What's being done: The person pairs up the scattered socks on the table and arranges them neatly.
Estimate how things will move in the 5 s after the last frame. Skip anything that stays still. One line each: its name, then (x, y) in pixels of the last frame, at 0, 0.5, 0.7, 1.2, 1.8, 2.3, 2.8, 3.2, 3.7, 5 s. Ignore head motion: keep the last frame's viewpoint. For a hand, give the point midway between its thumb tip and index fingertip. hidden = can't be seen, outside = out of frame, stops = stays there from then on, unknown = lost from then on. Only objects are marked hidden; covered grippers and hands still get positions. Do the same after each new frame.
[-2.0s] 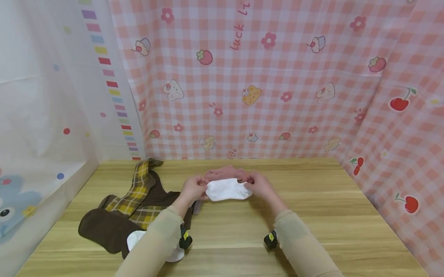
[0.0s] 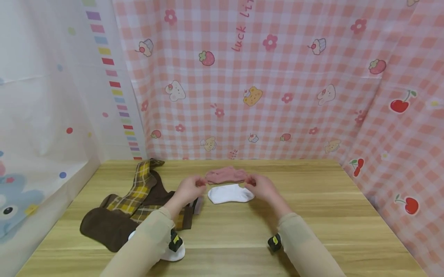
left hand: (206, 183) (206, 181) (204, 179) (200, 177) (199, 184) (185, 187) (173, 193) (161, 196) (153, 200) (152, 225)
right hand: (244, 182) (242, 181) (241, 180) (239, 179) (232, 183) (222, 191) (212, 196) (202, 200) (189, 212) (177, 234)

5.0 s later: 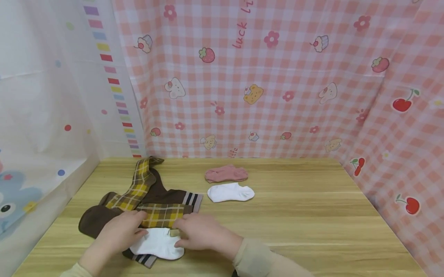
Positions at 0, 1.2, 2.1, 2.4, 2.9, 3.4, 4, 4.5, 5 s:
white ankle sock: (157, 243) (159, 243) (162, 243) (165, 238) (174, 227) (186, 217) (207, 207) (219, 197) (224, 190)
left hand: (151, 223) (150, 229) (152, 226) (154, 221) (162, 211) (172, 206) (188, 200) (197, 190) (203, 183)
right hand: (176, 233) (180, 240) (185, 232) (186, 222) (196, 210) (208, 200) (225, 192) (235, 186) (241, 181)

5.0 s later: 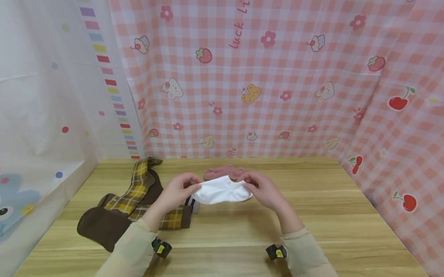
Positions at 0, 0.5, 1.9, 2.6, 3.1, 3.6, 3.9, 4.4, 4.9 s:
white ankle sock: (221, 190) (227, 188) (228, 190) (228, 190) (228, 191) (227, 191) (227, 191) (225, 188) (224, 178)
left hand: (202, 183) (209, 179) (211, 180) (211, 178) (218, 190) (220, 200) (219, 204) (219, 206) (217, 195)
right hand: (239, 181) (245, 178) (244, 183) (245, 181) (239, 186) (234, 196) (234, 202) (234, 198) (230, 189)

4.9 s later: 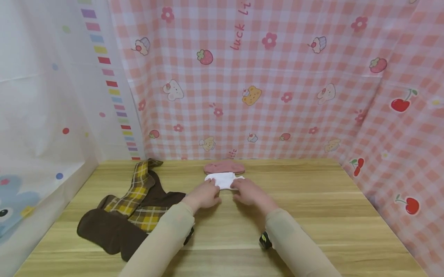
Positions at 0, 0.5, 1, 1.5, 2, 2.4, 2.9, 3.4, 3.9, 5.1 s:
left hand: (217, 197) (216, 192) (216, 192) (216, 193) (216, 193) (218, 186) (214, 180) (204, 175) (195, 173) (167, 173)
right hand: (231, 190) (230, 186) (231, 188) (231, 188) (232, 184) (232, 180) (229, 177) (223, 176) (216, 176) (198, 188)

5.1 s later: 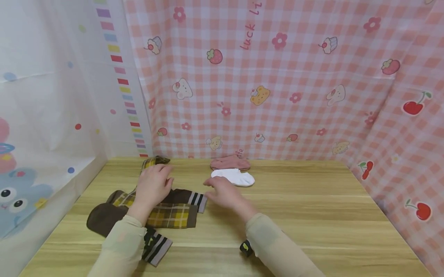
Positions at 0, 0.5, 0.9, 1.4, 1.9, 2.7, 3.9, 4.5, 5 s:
brown sock with striped cuff: (171, 196) (171, 196) (171, 196) (168, 194) (171, 193) (189, 195) (194, 195) (200, 185) (211, 179)
yellow and brown plaid sock: (129, 199) (129, 199) (129, 199) (129, 199) (123, 198) (134, 199) (154, 194) stops
left hand: (174, 171) (164, 169) (166, 168) (167, 168) (168, 167) (179, 173) (178, 177) (176, 170) (184, 166)
right hand: (205, 186) (203, 188) (202, 190) (202, 195) (205, 192) (222, 192) (226, 193) (234, 184) (250, 171)

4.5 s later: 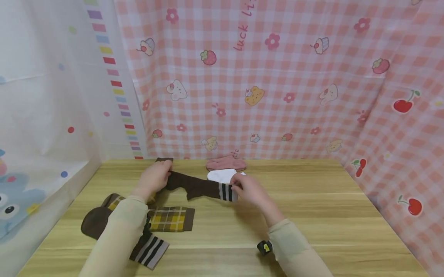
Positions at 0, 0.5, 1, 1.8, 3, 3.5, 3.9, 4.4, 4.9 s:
brown sock with striped cuff: (194, 186) (206, 180) (218, 187) (228, 201) (227, 201) (227, 200) stops
left hand: (172, 171) (179, 167) (192, 174) (206, 183) (204, 181) (207, 179) (219, 189) (228, 203) (229, 212)
right hand: (230, 184) (246, 171) (258, 167) (262, 176) (259, 179) (259, 180) (259, 179) (259, 180) (262, 183)

